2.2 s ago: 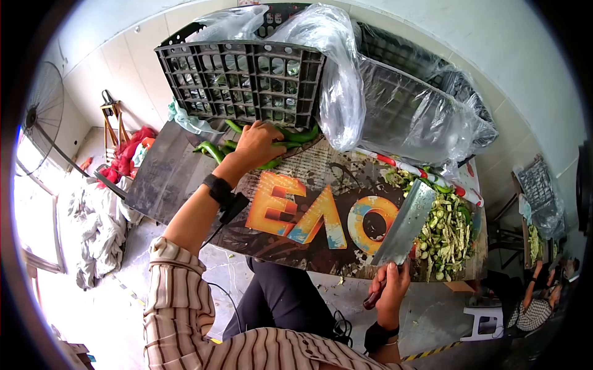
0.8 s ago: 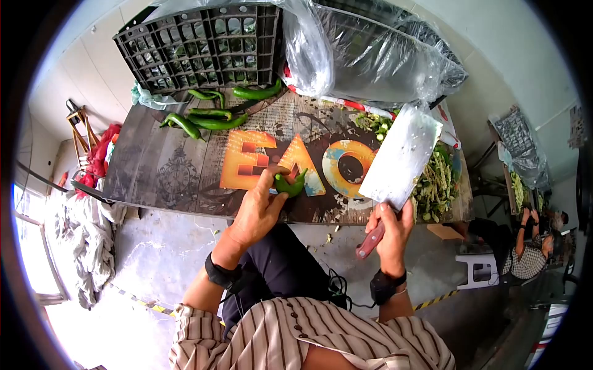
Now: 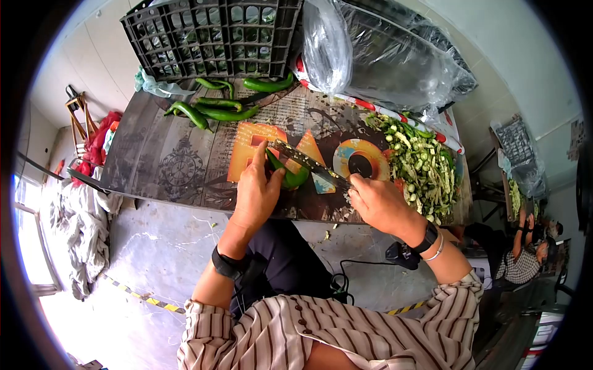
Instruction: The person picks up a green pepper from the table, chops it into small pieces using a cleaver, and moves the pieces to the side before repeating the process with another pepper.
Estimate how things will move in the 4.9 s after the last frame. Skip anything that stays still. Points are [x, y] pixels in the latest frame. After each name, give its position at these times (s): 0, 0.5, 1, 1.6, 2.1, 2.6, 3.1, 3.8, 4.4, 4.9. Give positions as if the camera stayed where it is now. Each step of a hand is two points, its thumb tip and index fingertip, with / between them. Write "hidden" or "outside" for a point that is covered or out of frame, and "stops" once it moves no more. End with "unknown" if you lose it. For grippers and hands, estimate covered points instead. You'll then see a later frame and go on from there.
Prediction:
steel cleaver with red-brown handle: [313, 166] [314, 167] [314, 164] [392, 145] [379, 158] [351, 171] [342, 176] [333, 175] [319, 162] [308, 166]
green pepper: [289, 176] [287, 168] [286, 168] [286, 171] [295, 176] [304, 181] [312, 185] [296, 173] [298, 175] [293, 173]
left hand: [279, 170]/[266, 142] [295, 183]/[295, 167] [296, 180]/[295, 171] [291, 182]/[292, 165] [293, 179]/[288, 165] [309, 193]/[306, 186] [311, 186]/[311, 176] [303, 197]/[313, 182] [303, 196]/[309, 184] [303, 199]/[307, 185]
right hand: [351, 193]/[354, 185] [350, 192]/[352, 183] [350, 184]/[356, 180] [397, 164]/[395, 164] [389, 187]/[386, 188] [365, 198]/[366, 202] [356, 201]/[358, 205] [351, 203]/[360, 208] [343, 194]/[352, 195] [340, 196]/[350, 196]

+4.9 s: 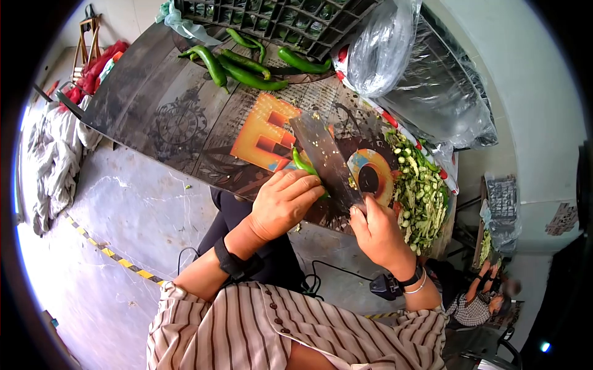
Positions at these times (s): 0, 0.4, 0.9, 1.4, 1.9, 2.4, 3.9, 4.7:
steel cleaver with red-brown handle: [328, 166] [328, 174] [350, 147] [339, 145] [336, 145] [338, 144] [328, 142] [316, 138]
right hand: [352, 208]/[362, 212] [350, 216]/[358, 213] [356, 198]/[361, 195] [347, 195]/[349, 189] [344, 193]/[346, 186] [344, 194]/[346, 187] [341, 189]/[343, 181] [337, 184]/[340, 178]

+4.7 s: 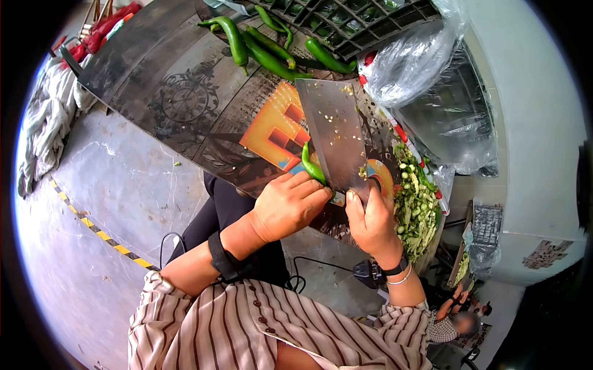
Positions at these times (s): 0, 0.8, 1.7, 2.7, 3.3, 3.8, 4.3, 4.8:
steel cleaver with red-brown handle: [335, 142] [309, 128] [360, 175] [354, 226] [356, 222] [358, 221] [357, 223] [354, 227]
green pepper: [312, 168] [314, 174] [323, 175] stops
right hand: [349, 194]/[353, 189] [330, 178]/[337, 177] [366, 221]/[371, 220] [367, 268]/[375, 265] [376, 266]/[384, 261] [379, 265]/[387, 260] [377, 268]/[384, 260] [371, 270]/[380, 265]

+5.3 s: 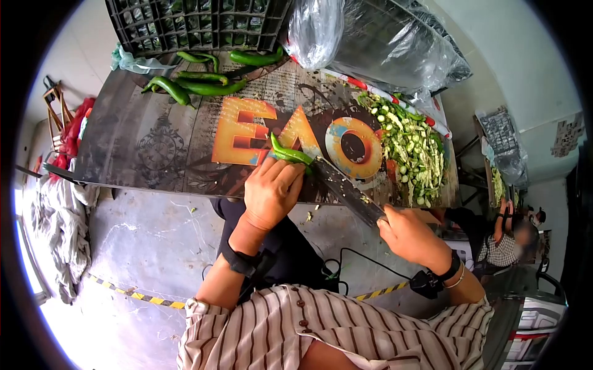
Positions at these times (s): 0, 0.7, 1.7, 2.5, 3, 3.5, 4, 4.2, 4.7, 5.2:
steel cleaver with red-brown handle: [348, 193] [318, 165] [364, 114] [381, 157] [371, 161] [361, 155] [352, 156] stops
green pepper: [291, 154] [286, 153] [302, 140] [311, 146] [296, 145] [288, 150] [282, 163] [279, 160] [275, 153] [267, 149]
left hand: [299, 171]/[300, 167] [299, 172]/[300, 168] [293, 173]/[303, 161] [299, 140]/[314, 130] [289, 149]/[293, 135] [291, 159]/[281, 129] [271, 156]/[291, 144] [268, 157]/[275, 137] [268, 175]/[268, 154] [267, 167]/[259, 146]
right hand: [379, 222]/[385, 220] [355, 201]/[360, 192] [377, 158]/[377, 162] [386, 191]/[383, 193] [377, 195]/[375, 200] [366, 195]/[365, 193] [360, 195]/[361, 195] stops

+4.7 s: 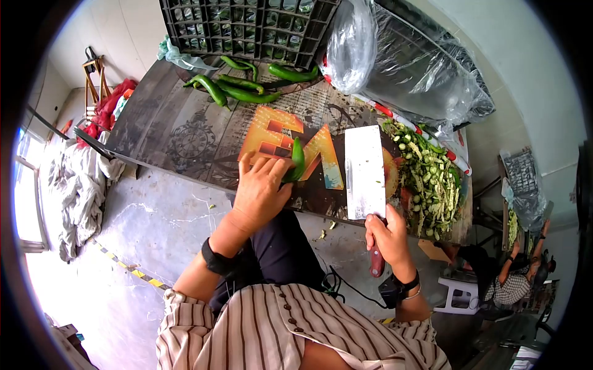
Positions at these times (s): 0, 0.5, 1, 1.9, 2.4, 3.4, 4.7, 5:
steel cleaver with red-brown handle: [365, 179] [365, 177] [363, 176] [329, 143] [296, 139] [291, 141] [290, 137] [283, 124]
left hand: [287, 182]/[290, 163] [286, 175]/[283, 154] [278, 165]/[275, 152] [287, 168]/[290, 151] [284, 164]/[288, 153] [284, 163]/[284, 152] [281, 161]/[278, 151] [282, 160]/[278, 153]
right hand: [367, 214]/[369, 216] [367, 213]/[368, 215] [366, 212]/[367, 214] [348, 179]/[359, 182] [331, 162]/[335, 156] [326, 161]/[333, 157] [319, 156]/[331, 156] [311, 145]/[322, 146]

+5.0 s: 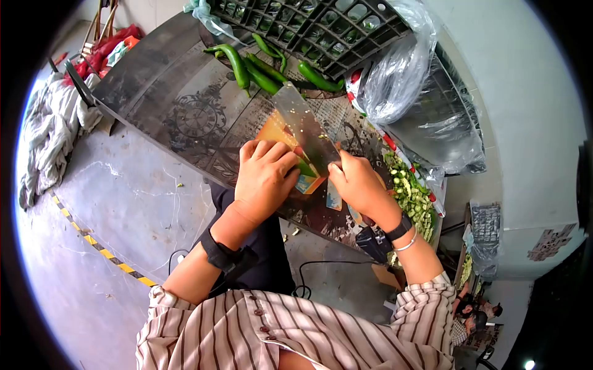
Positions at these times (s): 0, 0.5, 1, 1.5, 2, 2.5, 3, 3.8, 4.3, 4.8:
steel cleaver with red-brown handle: [308, 131] [303, 145] [302, 133] [305, 144] [300, 143] [317, 112] [312, 136] [296, 141] [298, 124] [295, 140]
right hand: [331, 163]/[339, 166] [331, 175]/[338, 176] [327, 164]/[335, 167] [330, 174]/[338, 177] [324, 172]/[331, 172] [334, 152]/[342, 159] [337, 171]/[346, 176] [327, 173]/[333, 170] [325, 153]/[330, 156] [323, 168]/[331, 168]

